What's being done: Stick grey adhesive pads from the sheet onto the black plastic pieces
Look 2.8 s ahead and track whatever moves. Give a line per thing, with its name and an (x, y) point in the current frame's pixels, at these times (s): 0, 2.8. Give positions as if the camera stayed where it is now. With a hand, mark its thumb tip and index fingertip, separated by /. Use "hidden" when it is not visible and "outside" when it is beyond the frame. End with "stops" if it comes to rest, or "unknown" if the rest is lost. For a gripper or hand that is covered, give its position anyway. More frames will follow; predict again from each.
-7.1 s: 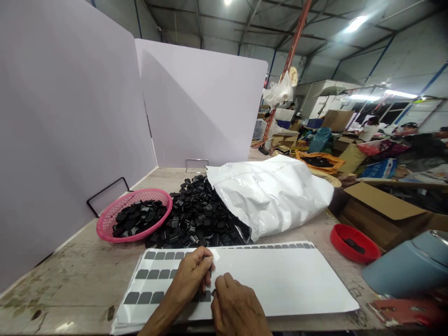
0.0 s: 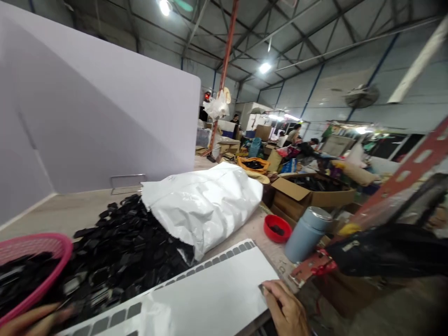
white sheet of grey adhesive pads: (183, 303) (176, 312)
small metal blade tool: (262, 289) (184, 314)
right hand: (268, 291)/(261, 288) (193, 309)/(189, 318)

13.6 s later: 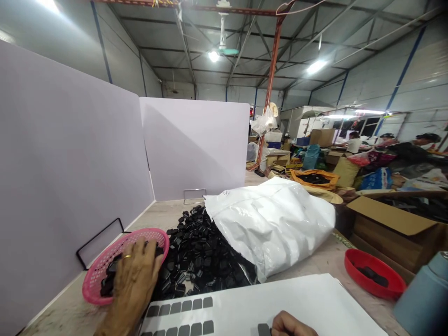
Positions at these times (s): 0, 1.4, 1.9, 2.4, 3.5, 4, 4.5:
small metal blade tool: hidden hidden hidden outside outside (241, 307) hidden
left hand: (158, 251)/(157, 243) outside/(237, 331) outside outside outside (213, 330)/(218, 335) outside/(225, 325)

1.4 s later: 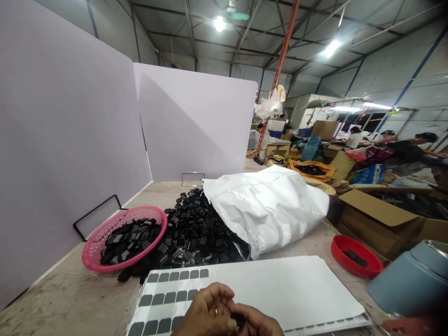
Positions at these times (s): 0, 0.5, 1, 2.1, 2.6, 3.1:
stack of black plastic pieces: (237, 320) (235, 312) (231, 313) (229, 317) (205, 317) hidden
small metal blade tool: hidden hidden (253, 314) (236, 334) (235, 279) hidden
grey adhesive pad: hidden hidden (243, 312) (228, 313) hidden hidden
left hand: (235, 328)/(230, 299) (239, 332)/(237, 309) (236, 331)/(236, 303) (238, 313)/(236, 315) (207, 298)/(213, 301) (199, 302)/(219, 293)

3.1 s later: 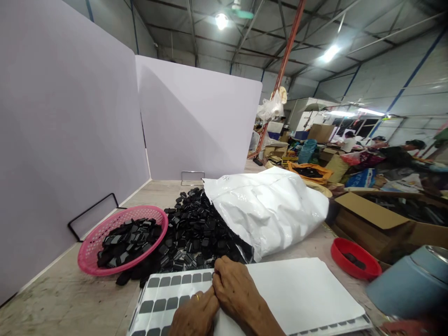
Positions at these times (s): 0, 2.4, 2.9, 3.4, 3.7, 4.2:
stack of black plastic pieces: hidden hidden hidden (235, 305) (240, 308) (241, 312)
small metal blade tool: hidden hidden hidden hidden (255, 307) (252, 330)
grey adhesive pad: (207, 277) hidden hidden hidden (245, 305) (244, 310)

